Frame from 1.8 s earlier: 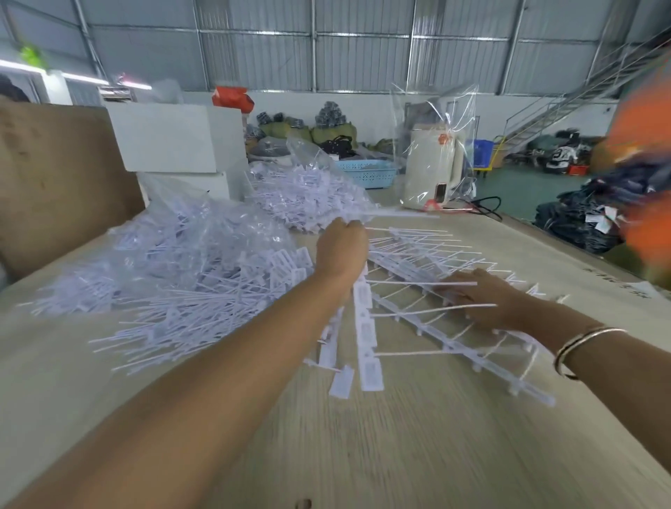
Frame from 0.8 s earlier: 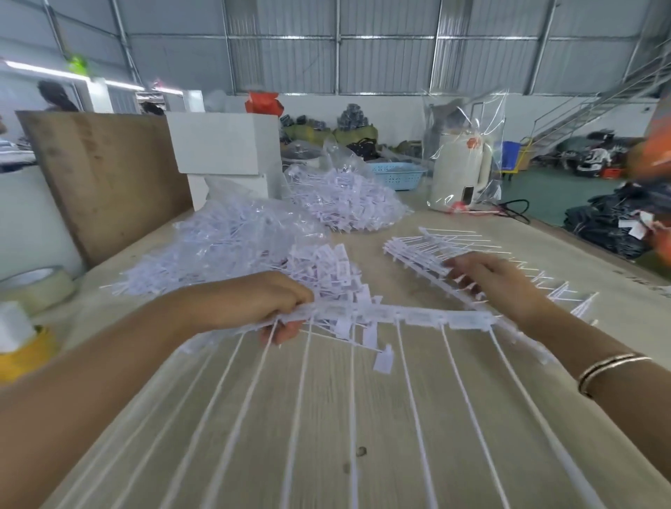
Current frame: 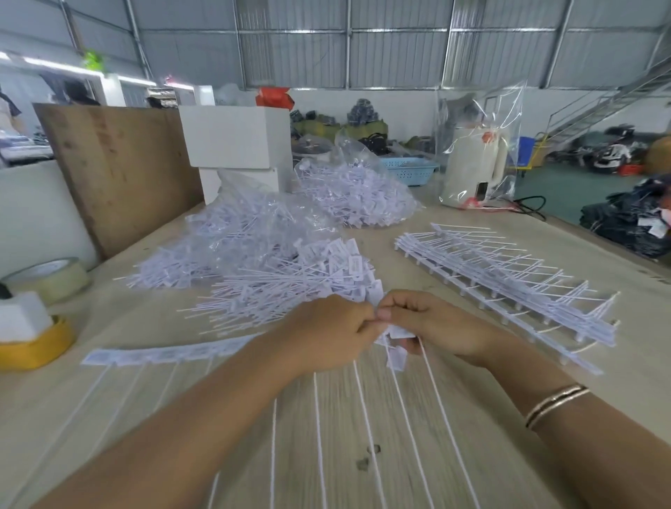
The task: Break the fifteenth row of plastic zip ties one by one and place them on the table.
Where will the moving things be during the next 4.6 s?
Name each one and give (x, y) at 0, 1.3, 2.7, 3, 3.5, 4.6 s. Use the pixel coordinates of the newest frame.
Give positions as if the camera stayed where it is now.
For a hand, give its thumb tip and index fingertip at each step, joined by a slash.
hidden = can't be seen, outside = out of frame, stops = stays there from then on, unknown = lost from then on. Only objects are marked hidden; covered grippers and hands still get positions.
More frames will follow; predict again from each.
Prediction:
row of white plastic zip ties: (257, 344) (261, 343) (256, 340) (255, 338) (263, 336) (285, 341)
left hand: (386, 318)/(369, 333) (351, 314)/(371, 296) (355, 307)/(359, 306) (354, 300)/(358, 298) (364, 298)/(343, 327) (367, 284)/(373, 313)
right hand: (375, 312)/(380, 329) (399, 277)/(394, 289) (391, 290)/(388, 295) (360, 318)/(366, 333) (364, 308)/(367, 320) (380, 294)/(376, 305)

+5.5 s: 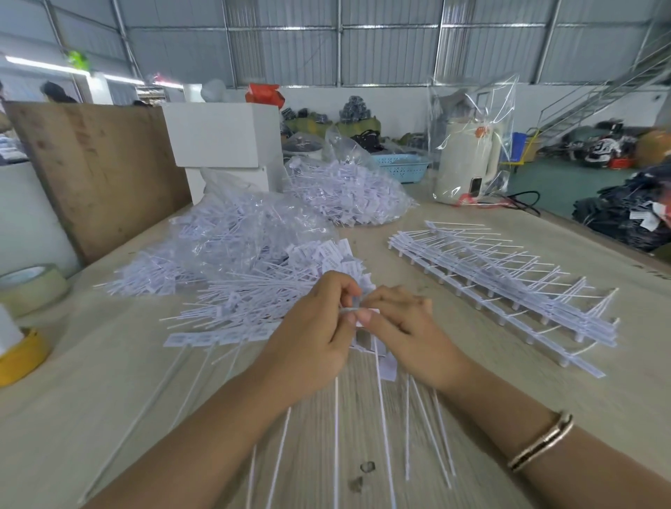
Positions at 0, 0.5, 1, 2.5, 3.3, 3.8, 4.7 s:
row of white plastic zip ties: (262, 336) (272, 337) (291, 336) (312, 337) (310, 338) (319, 340) (333, 347)
left hand: (355, 309)/(361, 295) (363, 315)/(338, 335) (365, 287)/(352, 318) (355, 296)/(341, 330) (329, 308)/(346, 290) (350, 311)/(369, 310) (326, 288)/(347, 309)
right hand: (354, 310)/(347, 328) (356, 315)/(357, 343) (373, 291)/(372, 315) (358, 305)/(361, 324) (384, 305)/(391, 300) (350, 316)/(359, 337) (388, 310)/(397, 324)

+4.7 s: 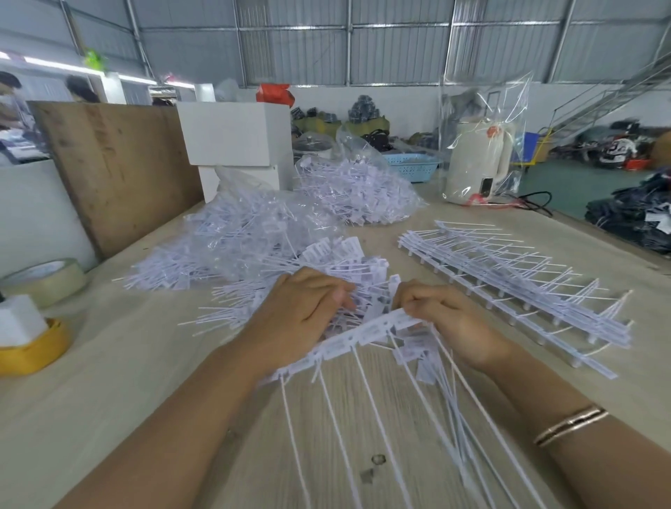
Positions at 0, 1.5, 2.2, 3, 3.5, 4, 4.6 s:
row of white plastic zip ties: (346, 342) (345, 332) (353, 322) (354, 326) (363, 321) (338, 299) (371, 308)
left hand: (340, 285)/(359, 305) (365, 295)/(376, 294) (369, 286)/(368, 319) (362, 290)/(373, 284) (364, 298)/(350, 330) (337, 266)/(353, 303) (366, 296)/(358, 309)
right hand: (401, 307)/(410, 321) (365, 299)/(371, 334) (379, 291)/(382, 322) (357, 310)/(356, 324) (364, 313)/(374, 335) (403, 273)/(391, 296) (377, 294)/(375, 312)

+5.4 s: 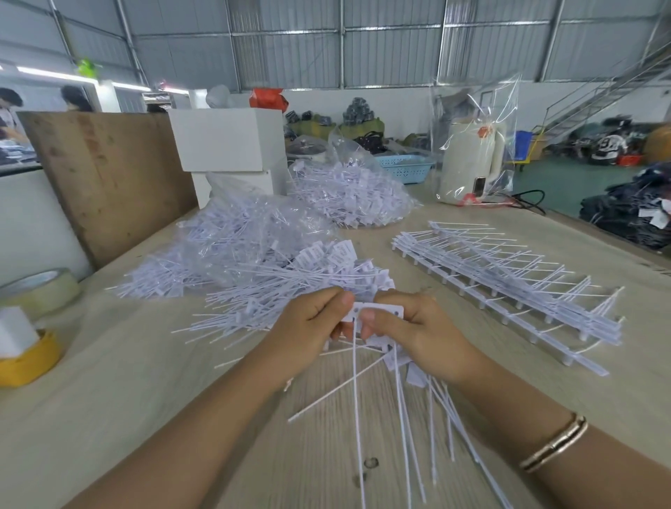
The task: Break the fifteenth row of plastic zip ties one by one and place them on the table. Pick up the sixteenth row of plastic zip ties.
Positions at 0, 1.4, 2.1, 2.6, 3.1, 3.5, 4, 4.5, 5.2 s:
row of white plastic zip ties: (494, 309) (494, 309) (494, 309) (481, 294) (492, 281) (467, 314) (336, 308) (274, 307) (248, 355)
left hand: (352, 292)/(360, 322) (448, 366)/(360, 355) (334, 341)/(346, 317) (363, 348)/(375, 290) (391, 336)/(409, 307) (431, 256)/(434, 278) (363, 247)/(382, 246) (268, 308)/(263, 321) (353, 317)/(313, 344)
right hand: (356, 311)/(360, 334) (452, 250)/(429, 249) (443, 269)/(422, 277) (476, 293)/(480, 282) (472, 278)/(476, 290) (436, 306)/(446, 314) (500, 293)/(489, 313) (509, 272)/(495, 266) (381, 316)/(387, 339)

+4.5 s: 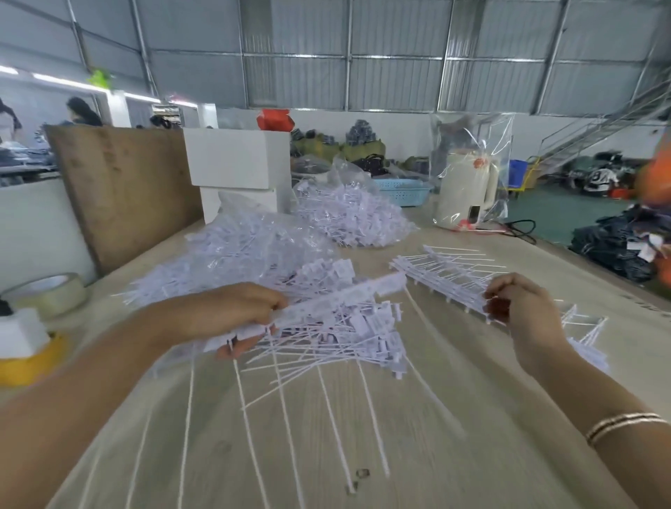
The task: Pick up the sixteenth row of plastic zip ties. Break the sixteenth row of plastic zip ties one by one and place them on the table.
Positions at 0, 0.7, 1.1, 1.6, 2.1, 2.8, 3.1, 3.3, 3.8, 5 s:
row of white plastic zip ties: (281, 320) (254, 365) (254, 373) (248, 381) (241, 385) (241, 373) (256, 371) (257, 366) (236, 368) (262, 371)
left hand: (275, 321)/(270, 333) (353, 333)/(314, 357) (370, 337)/(348, 369) (355, 318)/(365, 360) (344, 314)/(353, 352) (377, 344)/(367, 348) (370, 340)/(355, 371) (362, 328)/(357, 356) (333, 326)/(335, 342) (352, 317)/(348, 346)
right hand: (498, 298)/(486, 291) (379, 333)/(384, 355) (373, 339)/(378, 360) (375, 325)/(378, 354) (425, 291)/(412, 302) (368, 330)/(380, 356) (375, 331)/(387, 357) (376, 323)/(377, 344) (372, 336)/(388, 341) (390, 304)/(375, 323)

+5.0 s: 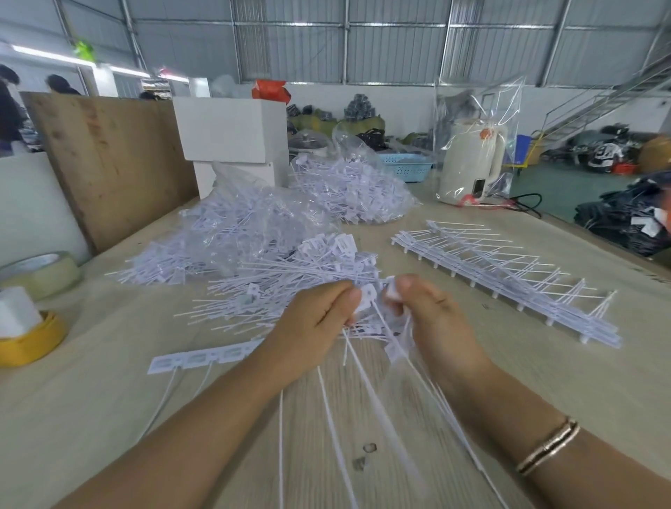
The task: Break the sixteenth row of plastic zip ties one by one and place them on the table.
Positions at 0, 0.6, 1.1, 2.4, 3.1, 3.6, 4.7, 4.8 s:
row of white plastic zip ties: (262, 346) (258, 331) (307, 323) (312, 324) (331, 314) (332, 303) (339, 324) (340, 323)
left hand: (356, 290)/(352, 321) (360, 288)/(353, 296) (364, 294)/(354, 324) (360, 296)/(343, 321) (366, 280)/(367, 307) (360, 262)/(360, 291) (362, 299)/(345, 320) (361, 298)/(344, 324)
right hand: (395, 277)/(380, 297) (386, 289)/(387, 296) (394, 301)/(393, 315) (387, 288)/(388, 307) (394, 269)/(397, 295) (437, 252)/(426, 274) (384, 287)/(397, 312) (379, 294)/(390, 315)

